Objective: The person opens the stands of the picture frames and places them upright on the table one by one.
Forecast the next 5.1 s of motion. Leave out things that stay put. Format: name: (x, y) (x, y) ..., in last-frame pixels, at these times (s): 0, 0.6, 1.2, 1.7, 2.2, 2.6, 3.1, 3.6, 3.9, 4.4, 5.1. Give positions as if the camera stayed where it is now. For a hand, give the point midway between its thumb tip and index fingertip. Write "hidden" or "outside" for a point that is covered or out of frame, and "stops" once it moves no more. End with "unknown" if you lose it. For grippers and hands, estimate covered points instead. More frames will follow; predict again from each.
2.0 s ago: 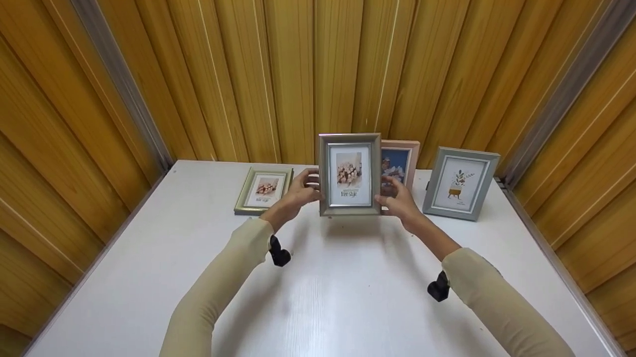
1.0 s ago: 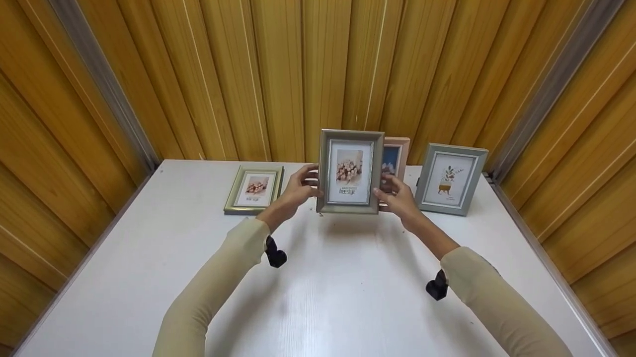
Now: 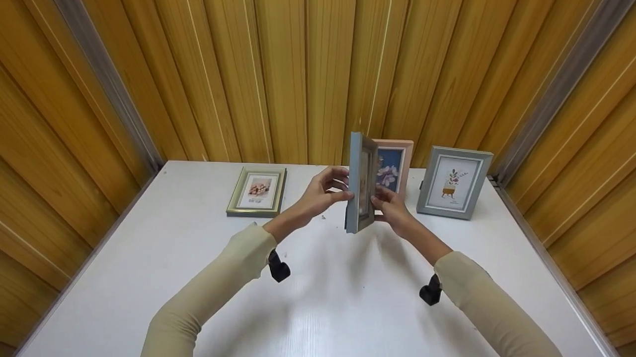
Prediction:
silver picture frame: (362, 182) (367, 182) (372, 180) (370, 181) (375, 185) (376, 186) (374, 188) (363, 188) (354, 186) (344, 184) (333, 183)
left hand: (357, 187) (368, 190) (368, 205) (366, 206) (356, 201) (352, 199) (351, 202) (350, 191) (343, 189) (326, 189) (310, 189)
right hand: (376, 196) (367, 198) (368, 201) (366, 203) (369, 198) (373, 195) (369, 203) (375, 203) (378, 201) (376, 198) (363, 198)

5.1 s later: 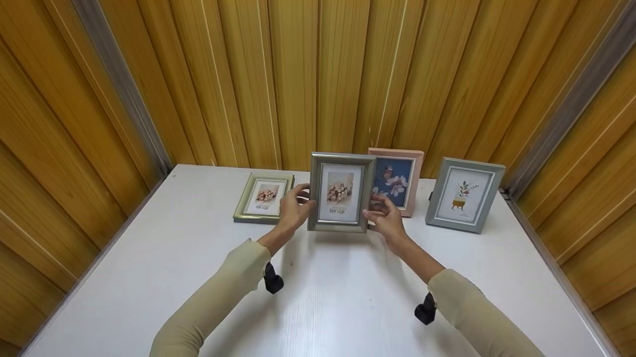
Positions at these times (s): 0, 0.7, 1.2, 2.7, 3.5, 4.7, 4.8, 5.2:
silver picture frame: (341, 192) (330, 179) stops
green-gold picture frame: (265, 197) (265, 197) (265, 197) (265, 196) (263, 202) (272, 189) (275, 188) (293, 181)
left hand: (318, 198) (310, 185) (311, 182) (245, 204) (238, 211) (256, 210) (259, 207) (274, 201)
right hand: (372, 208) (362, 196) (360, 196) (287, 226) (291, 222) (307, 208) (310, 207) (327, 198)

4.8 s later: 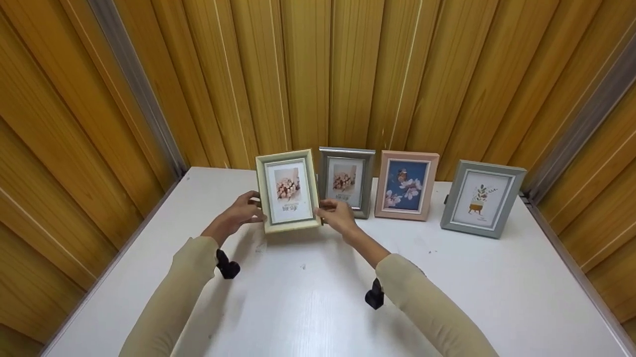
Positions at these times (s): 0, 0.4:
green-gold picture frame: (288, 190) (306, 183)
left hand: (271, 210) (286, 204)
right hand: (322, 210) (339, 201)

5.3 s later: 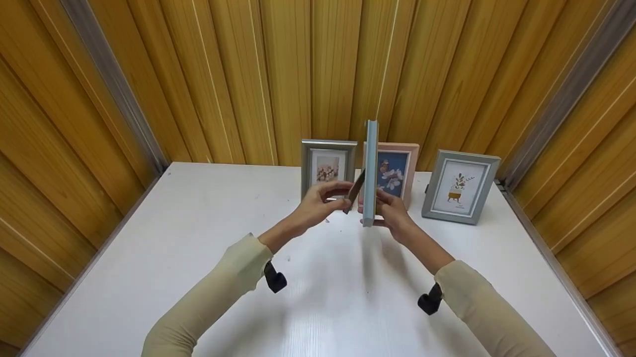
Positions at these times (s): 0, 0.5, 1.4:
left hand: (357, 197) (352, 193) (346, 182)

